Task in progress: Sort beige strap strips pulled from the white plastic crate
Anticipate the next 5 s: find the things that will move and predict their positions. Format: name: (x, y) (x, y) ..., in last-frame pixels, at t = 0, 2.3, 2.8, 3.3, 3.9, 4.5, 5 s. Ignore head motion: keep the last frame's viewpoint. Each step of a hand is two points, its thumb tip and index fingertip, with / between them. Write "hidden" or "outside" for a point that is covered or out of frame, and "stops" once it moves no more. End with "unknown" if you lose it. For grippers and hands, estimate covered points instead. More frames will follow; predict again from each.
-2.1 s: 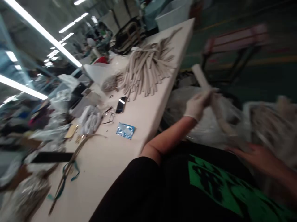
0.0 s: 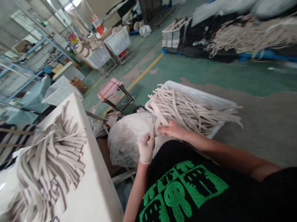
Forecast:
small bunch of beige strap strips: hidden hidden hidden (193, 125) (160, 131) (154, 134) (163, 144)
clear plastic sleeve: hidden hidden hidden hidden (131, 144) (146, 139) (144, 137)
left hand: (154, 135)/(155, 135) (138, 160)/(138, 158) (139, 159)/(138, 155) (140, 149)/(137, 148) (129, 146)/(132, 146) (145, 142)/(150, 143) (145, 143)/(150, 143)
right hand: (157, 131)/(157, 130) (186, 115)/(187, 113) unknown

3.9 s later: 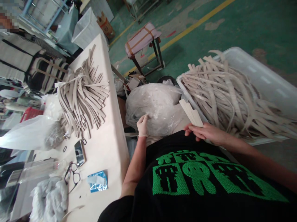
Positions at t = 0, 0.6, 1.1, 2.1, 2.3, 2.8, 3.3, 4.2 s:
small bunch of beige strap strips: (193, 115) (184, 116) (194, 132) (169, 92) (177, 80) (176, 116) (175, 125) (178, 120)
clear plastic sleeve: (149, 115) (173, 117) (172, 116) (170, 117) (170, 111) (160, 106) (158, 107) (157, 109)
left hand: (147, 115)/(149, 116) (172, 121)/(177, 125) (171, 122)/(176, 124) (180, 119)/(179, 121) (177, 116)/(175, 119) (160, 103)/(162, 105) (158, 103)/(161, 105) (164, 109)/(165, 107)
right hand: (186, 127)/(184, 130) (169, 121)/(166, 126) (174, 111)/(173, 119) (164, 105)/(167, 107) (167, 99)/(169, 103) (173, 129)/(177, 137) (173, 138)/(178, 145) (176, 129)/(174, 132)

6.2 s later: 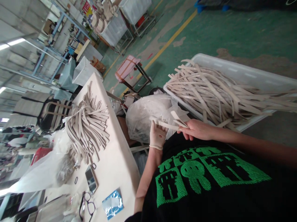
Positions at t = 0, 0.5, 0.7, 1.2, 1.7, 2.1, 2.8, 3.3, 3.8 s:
small bunch of beige strap strips: (174, 124) (193, 131) (202, 132) (191, 121) (209, 131) (201, 127) (201, 124) (193, 128) (194, 123)
clear plastic sleeve: (157, 120) (168, 126) (175, 125) (152, 101) (178, 118) (178, 117) (182, 119) (183, 124) (183, 119)
left hand: (153, 119)/(159, 119) (173, 124)/(177, 125) (182, 125)/(186, 125) (170, 105)/(169, 103) (191, 120)/(194, 121) (190, 118)/(191, 120) (200, 123)/(199, 126) (181, 119)/(184, 117) (173, 113)/(182, 113)

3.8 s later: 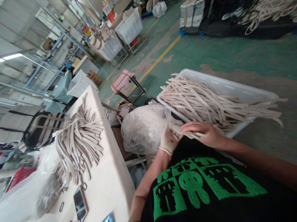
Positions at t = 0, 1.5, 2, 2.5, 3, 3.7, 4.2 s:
small bunch of beige strap strips: (186, 133) (189, 120) (188, 117) (185, 118) (199, 96) (216, 71) (173, 134)
clear plastic sleeve: (175, 128) (187, 125) (187, 123) (182, 134) hidden hidden hidden
left hand: (166, 123)/(175, 123) (188, 137)/(193, 137) (188, 137)/(192, 137) (187, 126)/(189, 122) (179, 128)/(174, 120) (167, 134)/(163, 129) unknown
right hand: (186, 136)/(182, 135) (184, 105)/(188, 109) (187, 106)/(195, 109) (184, 119)/(188, 122) unknown

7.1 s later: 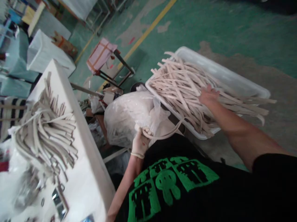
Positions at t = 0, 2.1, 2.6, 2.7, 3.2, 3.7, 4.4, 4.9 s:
small bunch of beige strap strips: (163, 135) (153, 122) (153, 122) (153, 122) (150, 120) (144, 129) (143, 112) (138, 116)
clear plastic sleeve: hidden hidden hidden hidden (128, 132) (135, 141) (141, 136) (140, 135)
left hand: (142, 126)/(146, 131) (132, 127)/(131, 128) (130, 122)/(130, 121) (129, 122)/(129, 121) (128, 132)/(130, 134) (128, 144)/(133, 139) (141, 147)/(141, 141) (144, 138)/(143, 133)
right hand: (199, 95)/(203, 92) (149, 128)/(152, 131) (149, 128)/(152, 131) (149, 129)/(152, 132) (147, 127)/(149, 130) (134, 130)/(141, 141) (139, 127)/(143, 127) (139, 134)/(143, 135)

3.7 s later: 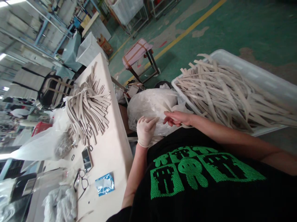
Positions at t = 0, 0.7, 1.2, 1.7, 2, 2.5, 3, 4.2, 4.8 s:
small bunch of beige strap strips: (171, 112) (173, 96) (169, 99) (173, 110) (168, 116) (167, 117) (168, 117) (216, 110) (214, 108)
clear plastic sleeve: (160, 121) (167, 118) (165, 117) (155, 113) (154, 110) (155, 109) (157, 111) (206, 86) (206, 98)
left hand: (153, 122)/(159, 119) (165, 126)/(166, 122) (168, 121)/(167, 118) (155, 110)/(157, 112) (156, 108)/(158, 108) (155, 106)/(161, 107) (159, 110)/(162, 113) (216, 99)/(221, 103) (213, 106)/(211, 111)
right hand: (161, 112)/(164, 123) (167, 109)/(170, 111) (166, 115)/(169, 116) (171, 118)/(177, 130) (166, 124)/(174, 135) (166, 123)/(173, 136) (169, 122)/(170, 128) (215, 121)/(210, 131) (212, 118)/(207, 125)

